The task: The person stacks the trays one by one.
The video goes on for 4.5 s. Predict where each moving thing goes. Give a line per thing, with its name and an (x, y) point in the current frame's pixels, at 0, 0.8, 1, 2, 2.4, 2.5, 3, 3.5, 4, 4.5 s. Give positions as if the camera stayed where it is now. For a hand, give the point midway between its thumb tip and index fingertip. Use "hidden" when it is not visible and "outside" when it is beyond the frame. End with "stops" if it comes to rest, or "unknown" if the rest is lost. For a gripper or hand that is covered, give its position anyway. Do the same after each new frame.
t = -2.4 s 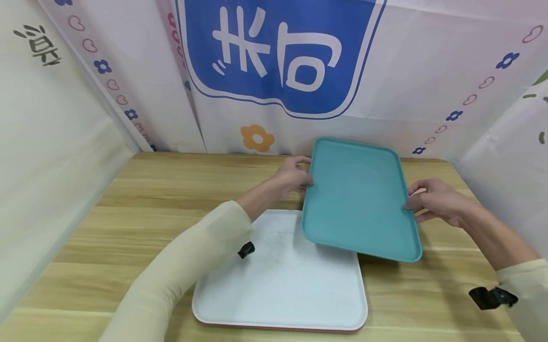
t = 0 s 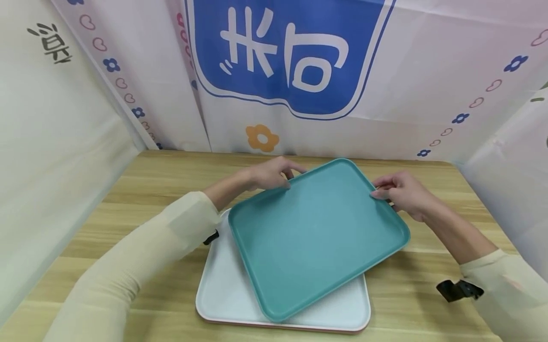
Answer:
teal rectangular tray: (315, 234) (331, 218) (333, 211) (317, 210) (310, 215) (308, 216) (303, 220) (297, 227) (296, 232) (295, 236)
left hand: (290, 180) (254, 180) (250, 190) (243, 192) (234, 193) (233, 192) (226, 193) (223, 194) (222, 203) (221, 209)
right hand: (363, 191) (379, 188) (383, 186) (372, 198) (365, 204) (364, 204) (359, 207) (357, 216) (356, 218) (354, 220)

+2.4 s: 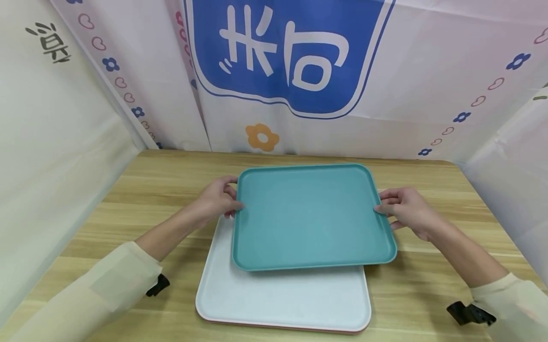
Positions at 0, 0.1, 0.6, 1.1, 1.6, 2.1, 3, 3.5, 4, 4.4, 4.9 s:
teal rectangular tray: (310, 215) (308, 216) (303, 220) (297, 227) (296, 232) (295, 236) (289, 241) (288, 244) (288, 245) (287, 251) (287, 256)
left hand: (234, 193) (232, 192) (225, 192) (223, 194) (222, 203) (220, 208) (216, 212) (215, 215) (215, 217) (215, 223) (214, 224)
right hand: (366, 203) (365, 204) (359, 207) (357, 216) (356, 217) (354, 220) (350, 225) (349, 227) (349, 228) (348, 235) (348, 238)

